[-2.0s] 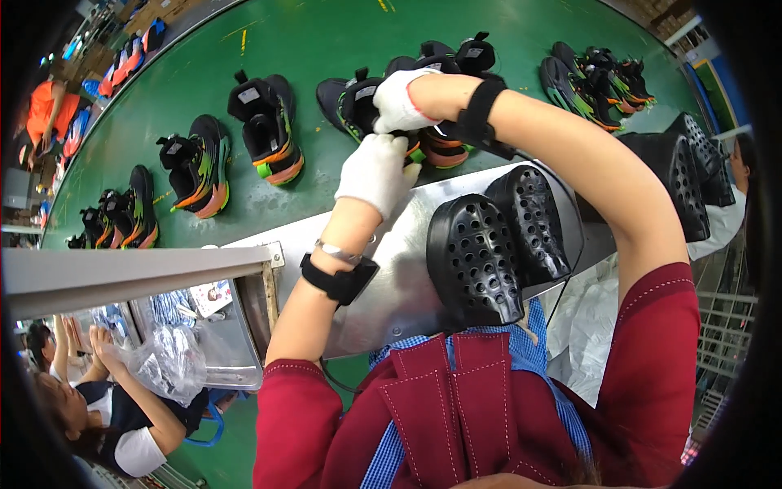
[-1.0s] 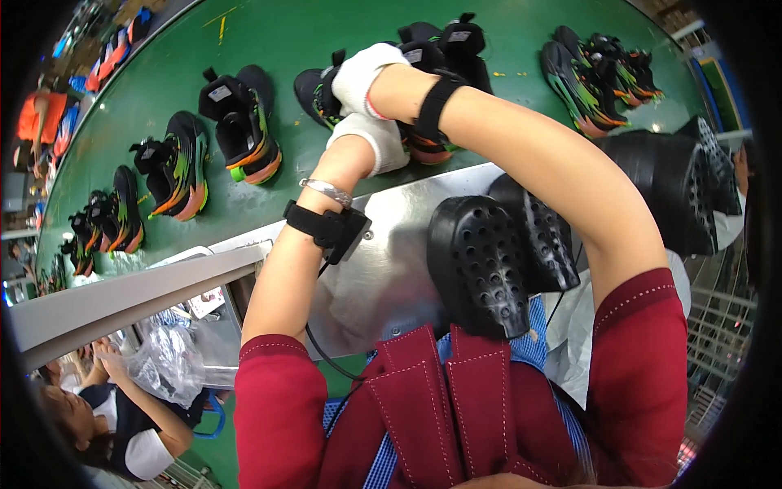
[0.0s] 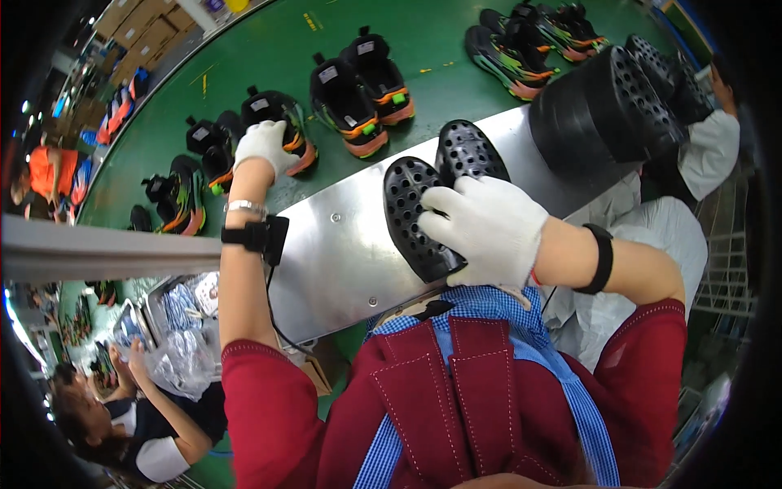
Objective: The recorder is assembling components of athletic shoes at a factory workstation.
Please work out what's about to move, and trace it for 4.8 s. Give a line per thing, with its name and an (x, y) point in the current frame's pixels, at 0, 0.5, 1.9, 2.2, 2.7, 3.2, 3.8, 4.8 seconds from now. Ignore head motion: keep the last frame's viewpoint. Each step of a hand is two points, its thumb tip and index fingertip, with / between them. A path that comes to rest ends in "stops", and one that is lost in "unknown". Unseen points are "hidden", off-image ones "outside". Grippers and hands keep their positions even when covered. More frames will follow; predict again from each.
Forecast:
black sneaker with orange and green sole: (279, 126) (229, 150) stops
black sneaker with orange and green sole: (346, 108) (346, 108) (346, 108) (346, 108) (317, 99) (297, 101) (281, 105) (294, 99)
black perforated shoe insert: (418, 214) (406, 212) (328, 109) (362, 92) (368, 103) hidden hidden hidden
left hand: (294, 153)/(282, 124) (393, 142)/(388, 127) (234, 38)/(262, 49) (320, 122)/(306, 107) (369, 134)/(365, 126) (359, 137)/(349, 132) (353, 133)/(342, 139) (363, 135)/(344, 137)
right hand: (455, 269)/(437, 224) (444, 242)/(434, 211) (338, 129)/(368, 110) (389, 103)/(408, 96) (380, 91)/(397, 86) (325, 99)/(333, 96) (306, 122)/(327, 109) (309, 105)/(318, 98)

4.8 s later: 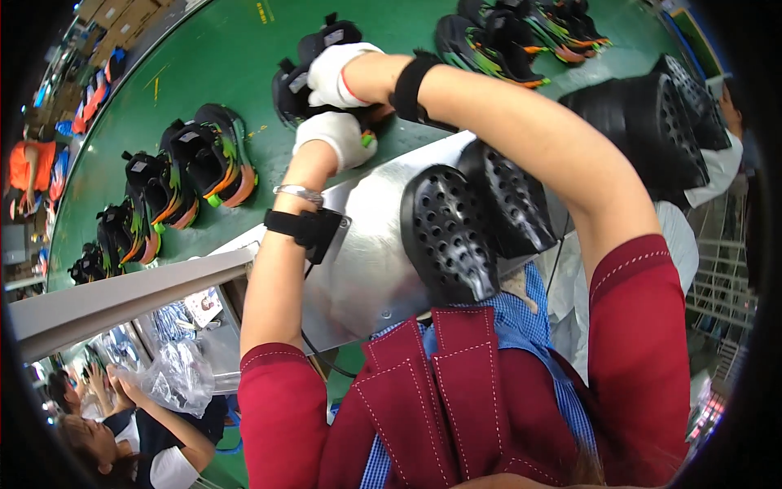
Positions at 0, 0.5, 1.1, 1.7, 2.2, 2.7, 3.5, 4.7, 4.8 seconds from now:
black sneaker with orange and green sole: (303, 100) (312, 116) (188, 192) stops
black sneaker with orange and green sole: (332, 39) (332, 39) (332, 39) (332, 39) (332, 39) (332, 39) (332, 39) (323, 85) (317, 85)
black perforated shoe insert: (513, 198) (513, 198) (539, 179) (568, 185) (520, 184) (476, 169) (300, 85) hidden hidden
left hand: (378, 138)/(354, 137) (366, 152)/(335, 150) (347, 155)/(336, 107) (498, 108)/(487, 65) (513, 166)/(498, 131) (460, 103)/(511, 96) (284, 90)/(298, 81) (389, 139)/(367, 132) (389, 137)/(369, 130)
right hand: (315, 102)/(325, 91) (529, 242)/(532, 202) (562, 268)/(570, 217) (599, 238)/(608, 195) (564, 271)/(570, 204) (542, 279)/(549, 188) (356, 127)/(377, 93) (348, 96)/(352, 92) (338, 94)/(337, 86)

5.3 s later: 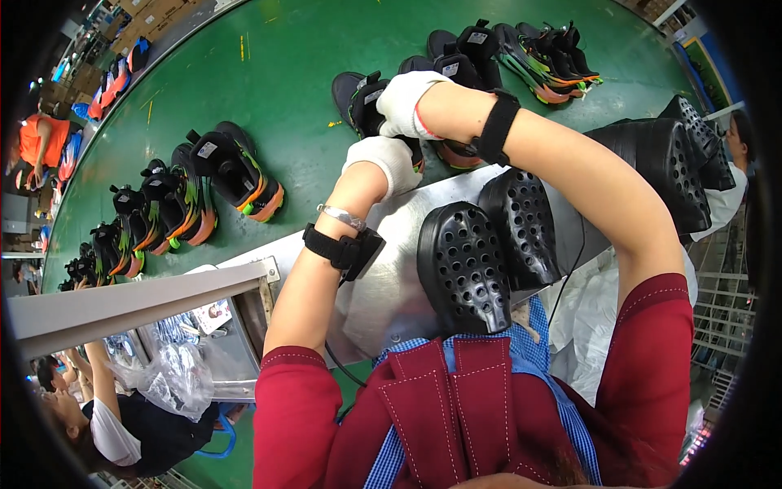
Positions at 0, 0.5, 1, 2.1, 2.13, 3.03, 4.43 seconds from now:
black sneaker with orange and green sole: (365, 108) (350, 108) (363, 110) (269, 167) stops
black sneaker with orange and green sole: (450, 71) (450, 71) (450, 71) (450, 71) (450, 71) (450, 71) (377, 112)
black perforated shoe insert: (469, 267) (469, 267) (469, 267) (489, 274) (488, 274) (443, 183) (402, 125)
left hand: (420, 170)/(401, 167) (414, 164)/(396, 162) (419, 170)/(405, 158) (446, 198)/(426, 162) (458, 206)/(440, 174) (485, 180)/(476, 120) (434, 185)/(418, 168)
right hand: (387, 133)/(398, 119) (385, 122)/(382, 116) (403, 133)/(400, 125) (565, 337)/(569, 298) (562, 336)/(566, 299) (562, 266)/(570, 259) (430, 135)/(443, 127)

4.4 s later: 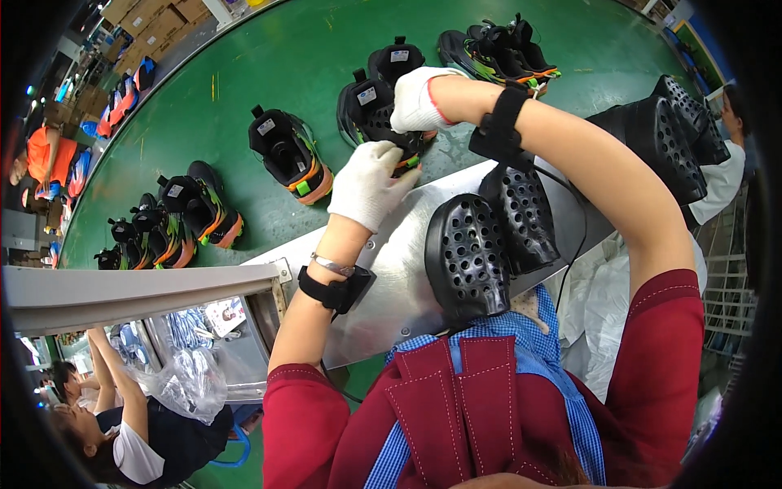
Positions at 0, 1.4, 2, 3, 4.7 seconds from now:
black sneaker with orange and green sole: (370, 116) (338, 120) (346, 134) (267, 177) (267, 177)
black sneaker with orange and green sole: (397, 65) (397, 65) (397, 65) (399, 102) (329, 136)
black perforated shoe insert: (525, 216) (525, 216) (525, 216) (549, 200) (513, 184)
left hand: (413, 171)/(398, 156) (398, 160)/(383, 155) (401, 195)/(382, 195) (423, 142)/(412, 131) (531, 206)/(542, 158)
right hand: (404, 124)/(418, 118) (355, 121)/(357, 115) (544, 272)/(541, 221) (575, 258)/(590, 213) (519, 253)/(550, 179)

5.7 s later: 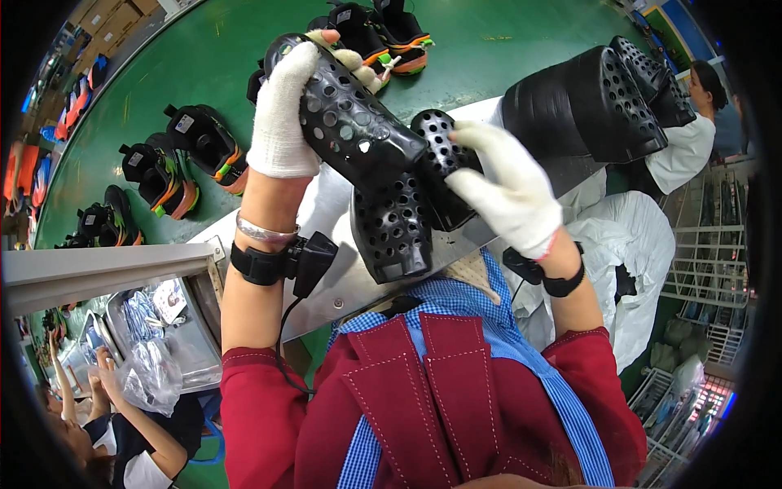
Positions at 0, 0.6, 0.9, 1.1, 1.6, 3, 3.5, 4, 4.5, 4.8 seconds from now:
black sneaker with orange and green sole: (258, 86) (258, 86) (258, 86) (258, 86) (285, 84) (248, 78) (295, 73) (254, 93) (214, 105) (214, 105)
black perforated shoe insert: (348, 116) (301, 110) (295, 113) (307, 101) (301, 81) hidden hidden hidden hidden hidden
black perforated shoe insert: (392, 226) (392, 226) (392, 226) (392, 226) (392, 226) (392, 226) (392, 226) (399, 180) (352, 176) (341, 142)
left hand: (303, 48)/(334, 39) (220, 48)/(262, 51) (240, 88)/(268, 97) (293, 136)/(285, 131) (336, 125)/(323, 120) (317, 130)/(303, 115) (323, 126)/(306, 122) (285, 113)/(263, 80) (276, 81)/(353, 79) (295, 87)/(329, 60)
right hand: (454, 182)/(463, 135) (322, 155)/(366, 117) (320, 140)/(358, 112) (335, 109)/(368, 91) (298, 69)/(331, 59) (262, 89)/(261, 88) (344, 183)/(344, 165) (450, 251)/(439, 218) (432, 264)/(399, 201) (415, 203)/(383, 108)

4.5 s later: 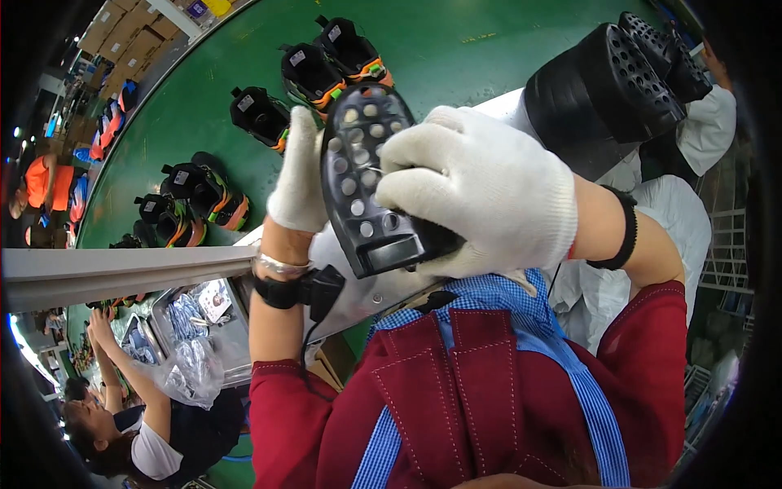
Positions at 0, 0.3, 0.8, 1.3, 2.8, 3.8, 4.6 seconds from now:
black sneaker with orange and green sole: (314, 76) (314, 76) (314, 76) (290, 78) (283, 109) (289, 119) (257, 119)
black sneaker with orange and green sole: (354, 51) (354, 51) (354, 51) (354, 51) (354, 51) (354, 51) (328, 85)
black perforated shoe insert: (373, 177) (363, 149) (327, 90) (344, 84) hidden hidden hidden
left hand: (299, 106)/(365, 96) (314, 111)/(340, 85) (276, 54)/(303, 53) (339, 109)/(330, 101) (343, 142)/(331, 142) (334, 141)/(313, 145) (369, 103)/(350, 104)
right hand: (430, 246)/(392, 194) (412, 196)/(382, 122) (356, 104)/(379, 92) (351, 74)/(372, 67) (304, 114)/(312, 107) (449, 205)/(444, 158) (507, 216)/(501, 162)

